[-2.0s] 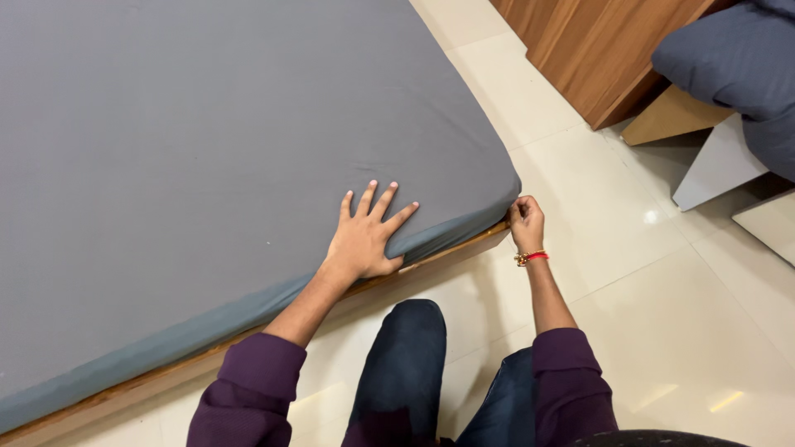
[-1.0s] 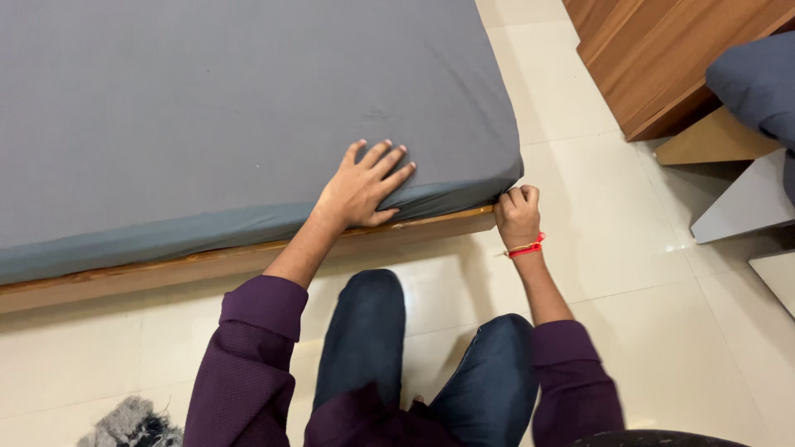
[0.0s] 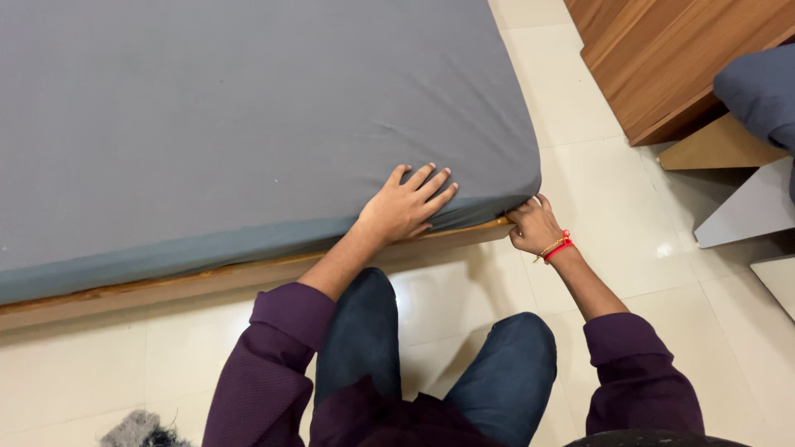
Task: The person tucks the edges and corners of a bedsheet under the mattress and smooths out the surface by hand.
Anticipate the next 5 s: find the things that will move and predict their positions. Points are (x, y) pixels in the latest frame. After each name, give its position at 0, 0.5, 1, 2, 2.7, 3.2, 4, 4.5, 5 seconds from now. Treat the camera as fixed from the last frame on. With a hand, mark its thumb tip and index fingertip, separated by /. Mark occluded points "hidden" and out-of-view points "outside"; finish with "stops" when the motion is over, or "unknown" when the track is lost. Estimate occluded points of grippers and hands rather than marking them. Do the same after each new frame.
gray bedsheet with blue border: (261, 124) (262, 122) (267, 120) (235, 139) (226, 143) (204, 144) (214, 147) (205, 136) (210, 138)
left hand: (427, 227)/(452, 186) (468, 235)/(479, 214) (473, 240)/(482, 223) (391, 254)/(394, 234) (392, 254)/(398, 236) (384, 268)/(396, 246) (225, 271)/(215, 265) (220, 276)/(210, 269) (254, 280)/(232, 268)
right hand: (518, 228)/(506, 217) (505, 226)/(509, 211) (500, 235)/(497, 220) (451, 232)/(444, 223) (455, 239)/(445, 226) (444, 263)/(441, 215) (303, 262)/(280, 255) (306, 260)/(292, 253) (315, 271)/(301, 261)

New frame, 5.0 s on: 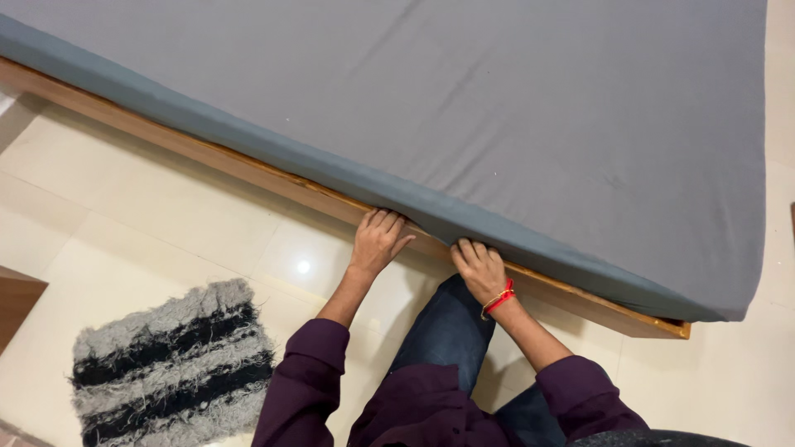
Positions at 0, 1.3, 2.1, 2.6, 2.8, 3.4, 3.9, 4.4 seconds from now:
gray bedsheet with blue border: (460, 114) (449, 126) (463, 127) (459, 127) (463, 130) (457, 121) (466, 122) (459, 125)
left hand: (410, 236)/(402, 217) (431, 245)/(441, 228) (464, 259)/(475, 245) (469, 265)/(477, 256) (473, 262)/(478, 256) (498, 276)/(503, 262) (521, 283)/(534, 270) (514, 277)/(519, 275)
right hand: (461, 259)/(456, 245) (465, 278)/(468, 242) (505, 261)/(502, 256) (507, 273)/(505, 263) (500, 272)/(505, 258) (564, 278)/(559, 270) (565, 298)/(564, 284) (548, 300)/(556, 278)

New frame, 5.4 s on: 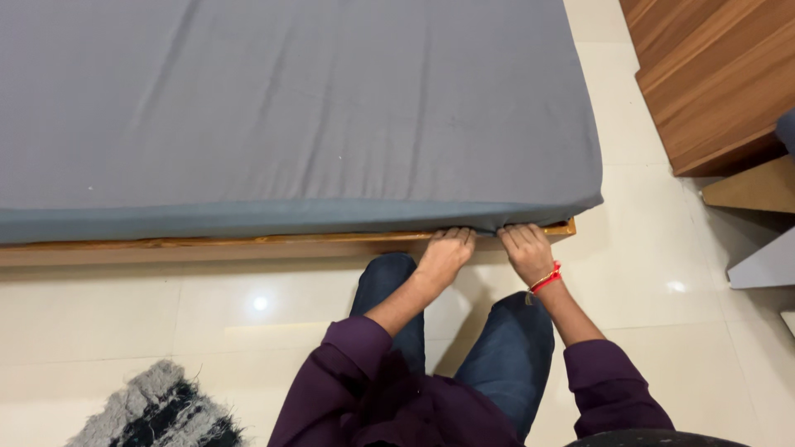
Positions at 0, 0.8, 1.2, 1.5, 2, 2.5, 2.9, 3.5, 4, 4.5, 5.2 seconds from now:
gray bedsheet with blue border: (292, 115) (258, 97) (267, 56) (251, 42) (233, 59) (136, 64) (110, 67) (58, 44) outside outside outside
left hand: (459, 251)/(472, 232) (320, 136)/(289, 101) (300, 131)/(269, 89) (300, 155)/(276, 115) (291, 168)/(268, 131) (38, 137)/(13, 119) outside outside outside outside outside
right hand: (507, 242)/(502, 231) (386, 183)/(395, 131) (502, 108)/(536, 84) (362, 164)/(358, 132) (354, 121)/(382, 81) (262, 129)/(278, 96) (274, 123)/(293, 94) (26, 86)/(54, 44) outside outside outside

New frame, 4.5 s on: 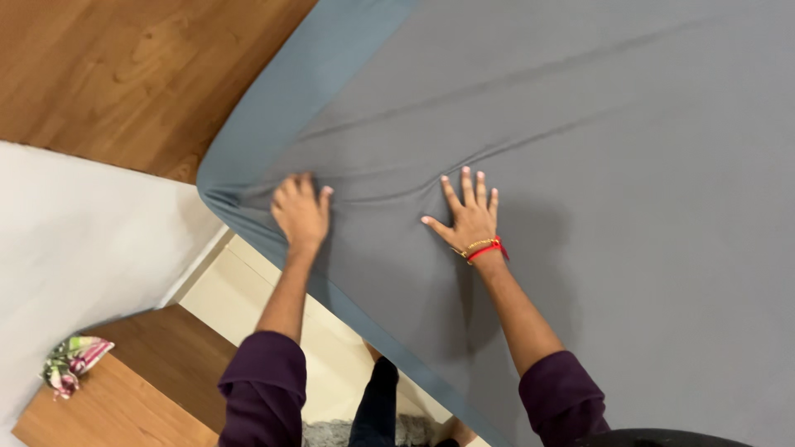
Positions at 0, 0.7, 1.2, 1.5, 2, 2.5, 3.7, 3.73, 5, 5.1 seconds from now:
gray bedsheet with blue border: (553, 205) (540, 179) (520, 145) (510, 146) (499, 151) (460, 138) (396, 128) stops
left hand: (330, 190)/(306, 173) (278, 165)/(268, 166) (277, 168)/(268, 156) (286, 162)/(282, 160) (282, 166)/(282, 159) (241, 186)/(237, 177) (243, 186)/(227, 169) (246, 188)/(226, 169) (197, 174)/(203, 183) (192, 172)/(195, 178)
right hand: (423, 221)/(446, 177) (422, 130)/(422, 105) (414, 77)/(409, 76) (418, 74)/(411, 68) (382, 60)/(384, 58) (324, 91)/(318, 82) (282, 175)/(294, 111) (280, 173)/(292, 110) (277, 134)/(279, 72) (279, 127)/(276, 74)

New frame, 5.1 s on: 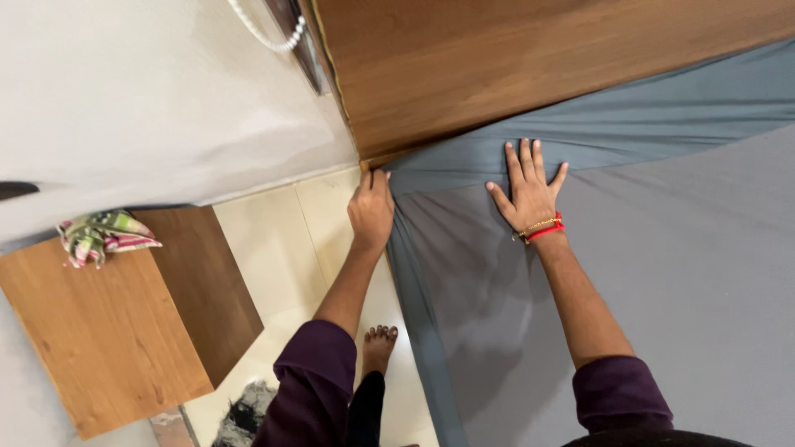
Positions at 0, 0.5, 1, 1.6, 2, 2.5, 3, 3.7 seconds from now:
gray bedsheet with blue border: (621, 267) (633, 281) (695, 335) (729, 422) (744, 435) outside outside outside
left hand: (386, 174)/(381, 178) (461, 223)/(454, 188) (460, 264)/(448, 217) (508, 319)/(513, 275) (519, 272)/(523, 231) (614, 304)/(599, 262) (633, 269)/(649, 238) (579, 346)/(600, 315)
right hand: (488, 185)/(514, 143) (485, 177)/(514, 141) (521, 230)/(543, 197) (521, 373)/(555, 334) (598, 394)/(642, 373) (654, 294)/(688, 266) (715, 241)/(724, 257) (673, 246)/(678, 245)

